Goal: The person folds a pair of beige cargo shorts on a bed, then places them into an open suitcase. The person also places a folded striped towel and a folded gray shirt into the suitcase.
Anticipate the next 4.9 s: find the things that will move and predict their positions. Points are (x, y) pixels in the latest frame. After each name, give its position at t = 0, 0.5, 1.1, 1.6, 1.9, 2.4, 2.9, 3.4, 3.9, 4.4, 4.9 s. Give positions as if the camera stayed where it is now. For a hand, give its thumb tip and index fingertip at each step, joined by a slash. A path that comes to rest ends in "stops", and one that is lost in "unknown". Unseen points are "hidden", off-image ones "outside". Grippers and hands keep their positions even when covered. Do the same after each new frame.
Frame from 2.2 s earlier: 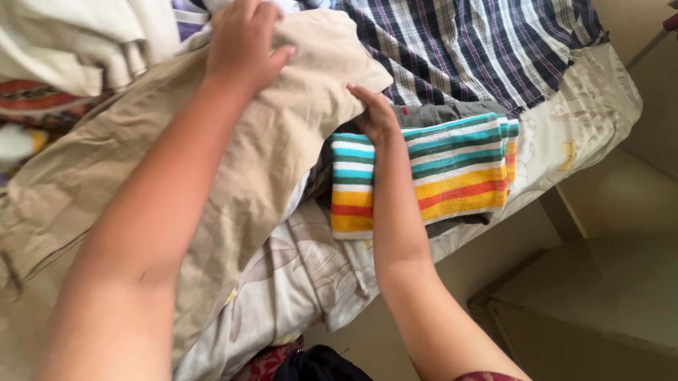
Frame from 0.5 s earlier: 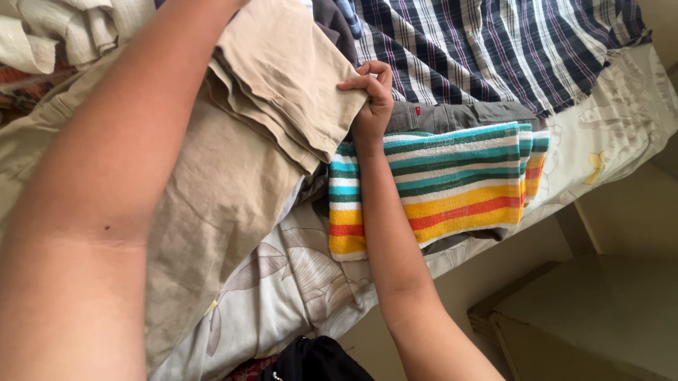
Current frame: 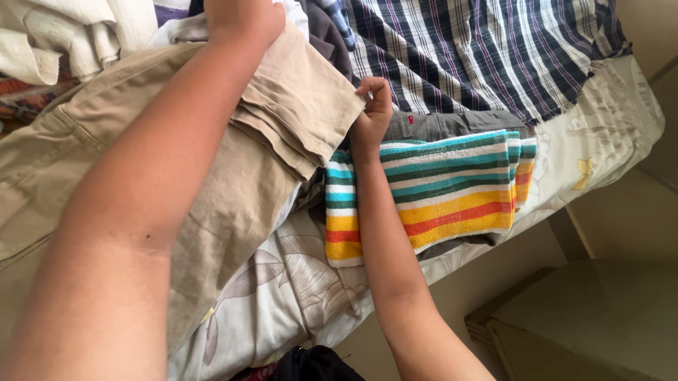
beige cargo shorts: (191, 228) (83, 214) (89, 210) (77, 219) (84, 250) (42, 327) outside outside outside outside outside
left hand: (274, 4)/outside (283, 14)/(261, 14) outside/(251, 4) (289, 32)/(268, 5) (289, 188)/(252, 119) (253, 219)/(232, 158) (55, 268)/(60, 232) (38, 192)/outside (152, 112)/(124, 111) (122, 98)/(111, 101) (86, 199)/(1, 165)
right hand: (344, 97)/(361, 95) (352, 101)/(361, 101) (355, 105)/(362, 101) (353, 98)/(363, 90) (387, 104)/(357, 77) (337, 140)/(353, 109) (185, 353)/(122, 348) (235, 261)/(200, 252) (223, 233)/(208, 232) (283, 237)/(279, 232) (275, 231)/(268, 224)

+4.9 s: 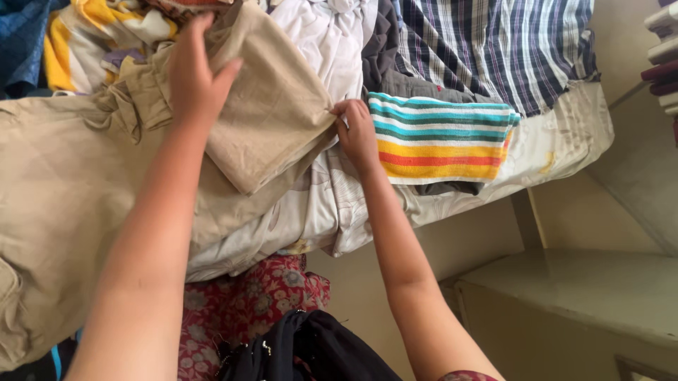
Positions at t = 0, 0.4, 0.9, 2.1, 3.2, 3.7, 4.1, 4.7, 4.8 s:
beige cargo shorts: (132, 180) (126, 183) (128, 181) (142, 178) (116, 183) (116, 188) (98, 184) (102, 178) (109, 166)
left hand: (240, 64)/(212, 27) (245, 167)/(219, 131) (251, 179)/(230, 140) (173, 324)/(161, 308) (174, 260)/(194, 278) (192, 266)/(190, 261) (195, 261)/(185, 253) (185, 260)/(154, 229) (216, 260)/(183, 224)
right hand: (338, 119)/(337, 111) (334, 113)/(337, 113) (336, 117)/(336, 110) (296, 142)/(318, 122) (226, 237)/(205, 220) (239, 219)/(226, 219) (231, 197)/(221, 189) (214, 172)/(213, 165) (216, 170)/(214, 164)

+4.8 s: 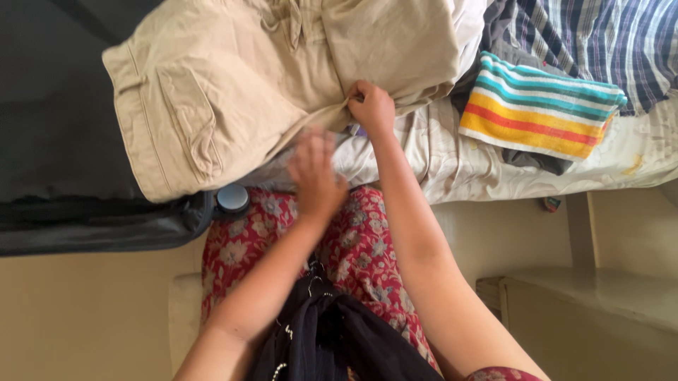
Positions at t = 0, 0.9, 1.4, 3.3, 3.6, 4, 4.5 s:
beige cargo shorts: (275, 74) (292, 82) (241, 92) (237, 73) (245, 85) (255, 76) (225, 68)
left hand: (338, 171)/(327, 130) (353, 162)/(340, 120) (351, 163)/(319, 129) (322, 43)/outside (325, 118)/(294, 61) (301, 115)/(282, 76) (157, 98)/(196, 96)
right hand: (353, 98)/(351, 93) (434, 68)/(448, 57) (274, 142)/(278, 123) (368, 134)/(371, 127) (346, 105)/(355, 87) (345, 96)/(352, 46) (115, 161)/(55, 136)

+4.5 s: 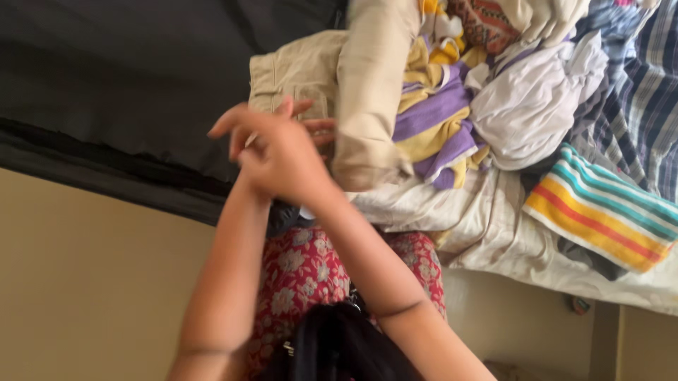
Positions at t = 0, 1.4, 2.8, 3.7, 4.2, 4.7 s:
beige cargo shorts: (344, 95) (352, 117) (394, 119) (403, 135) (398, 139) (409, 142)
left hand: (288, 106)/(307, 110) (362, 110)/(351, 106) (443, 184)/(448, 180) (380, 195)/(378, 188) (379, 193)/(375, 192) (377, 195)/(375, 195)
right hand: (249, 148)/(218, 117) (336, 137)/(356, 102) (421, 171)/(430, 181) (383, 69)/(391, 66) (374, 56)/(382, 54) (399, 55)/(407, 55)

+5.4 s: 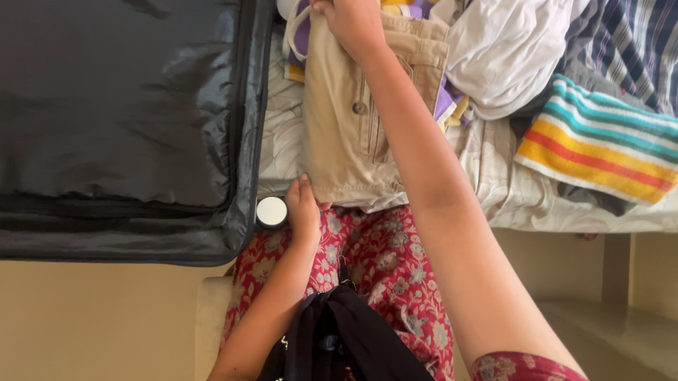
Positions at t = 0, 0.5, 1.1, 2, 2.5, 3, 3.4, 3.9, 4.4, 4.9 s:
beige cargo shorts: (369, 111) (369, 116) (358, 106) (359, 128) (355, 209) (344, 190) (333, 173) (400, 141) (390, 123) (385, 132)
left hand: (302, 176)/(317, 179) (302, 180)/(305, 182) (363, 128)/(340, 80) (310, 139)/(319, 139) (281, 202)/(332, 171) (300, 212)/(355, 172) (297, 203)/(346, 161) (270, 176)/(291, 108) (327, 122)/(334, 108) (342, 164)/(350, 146)

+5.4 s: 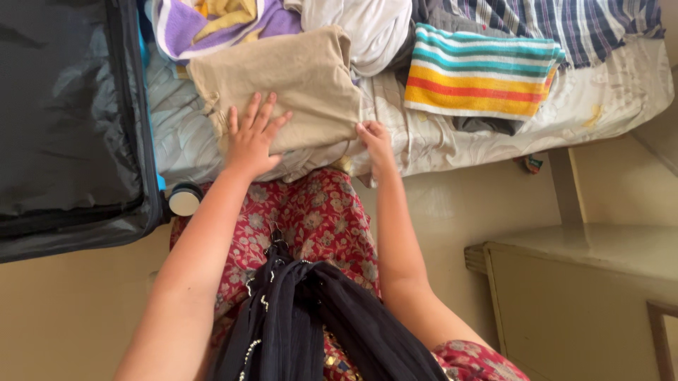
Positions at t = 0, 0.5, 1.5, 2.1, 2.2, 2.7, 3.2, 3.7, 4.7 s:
left hand: (281, 159)/(289, 116) (278, 148)/(290, 117) (348, 143)/(353, 142) (300, 152)/(297, 136) (291, 137)/(280, 109) (272, 159)/(258, 119) (270, 176)/(256, 126) (265, 181)/(253, 128) (251, 181)/(226, 146)
right hand: (358, 127)/(360, 132) (372, 95)/(375, 90) (349, 45)/(353, 48) (287, 121)/(296, 88) (283, 128)/(301, 84) (303, 131)/(326, 95) (334, 124)/(356, 104) (330, 138)/(341, 120) (300, 110)/(332, 90)

